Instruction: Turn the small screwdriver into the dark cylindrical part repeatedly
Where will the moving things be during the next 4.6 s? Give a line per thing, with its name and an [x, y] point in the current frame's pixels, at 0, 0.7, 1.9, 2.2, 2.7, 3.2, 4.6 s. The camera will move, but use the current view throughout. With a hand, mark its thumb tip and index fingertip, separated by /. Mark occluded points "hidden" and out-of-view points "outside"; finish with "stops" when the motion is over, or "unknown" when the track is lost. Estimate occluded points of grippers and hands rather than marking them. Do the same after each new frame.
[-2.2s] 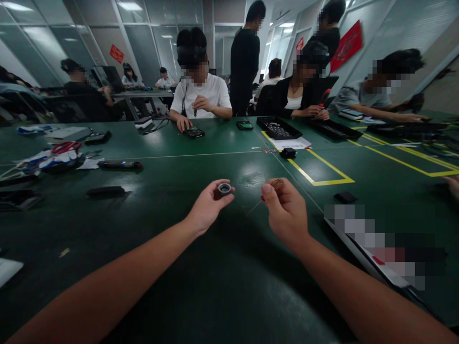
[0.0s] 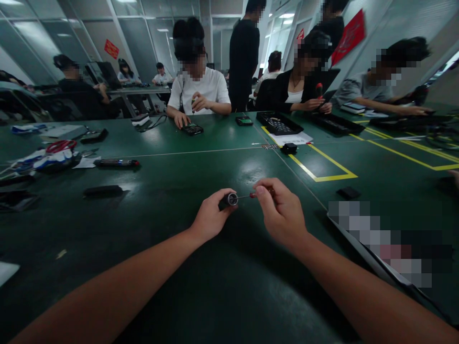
small red-handled screwdriver: [252, 195] [260, 184] [255, 189] [257, 187] [256, 189] [255, 190] [258, 185]
dark cylindrical part with silver rim: [229, 200] [227, 196] [227, 199] [227, 198] [228, 199] [227, 199] [224, 192]
left hand: [236, 205]/[238, 195] [232, 201]/[235, 190] [231, 203]/[235, 191] [231, 204]/[235, 191] [232, 205]/[236, 192] [232, 205]/[236, 193] [231, 197]/[232, 184]
right hand: [257, 188]/[254, 190] [269, 172]/[266, 179] [263, 181]/[259, 185] [264, 181]/[261, 185] [260, 182]/[257, 186] [259, 183]/[257, 187] [264, 179]/[261, 182]

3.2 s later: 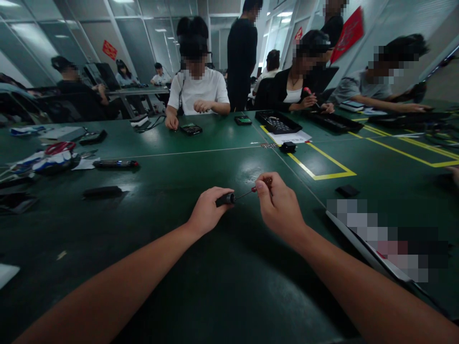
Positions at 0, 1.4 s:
left hand: [231, 204]/[235, 192] [230, 196]/[231, 184]

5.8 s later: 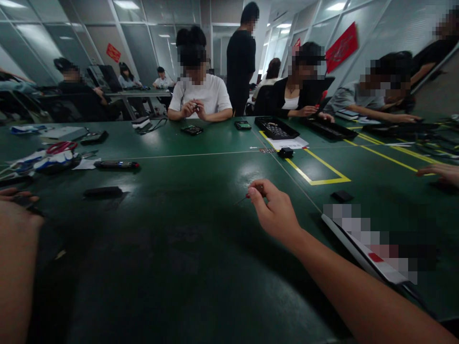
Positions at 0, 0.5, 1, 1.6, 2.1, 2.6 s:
dark cylindrical part with silver rim: hidden hidden hidden [213, 188] [220, 198] [223, 198]

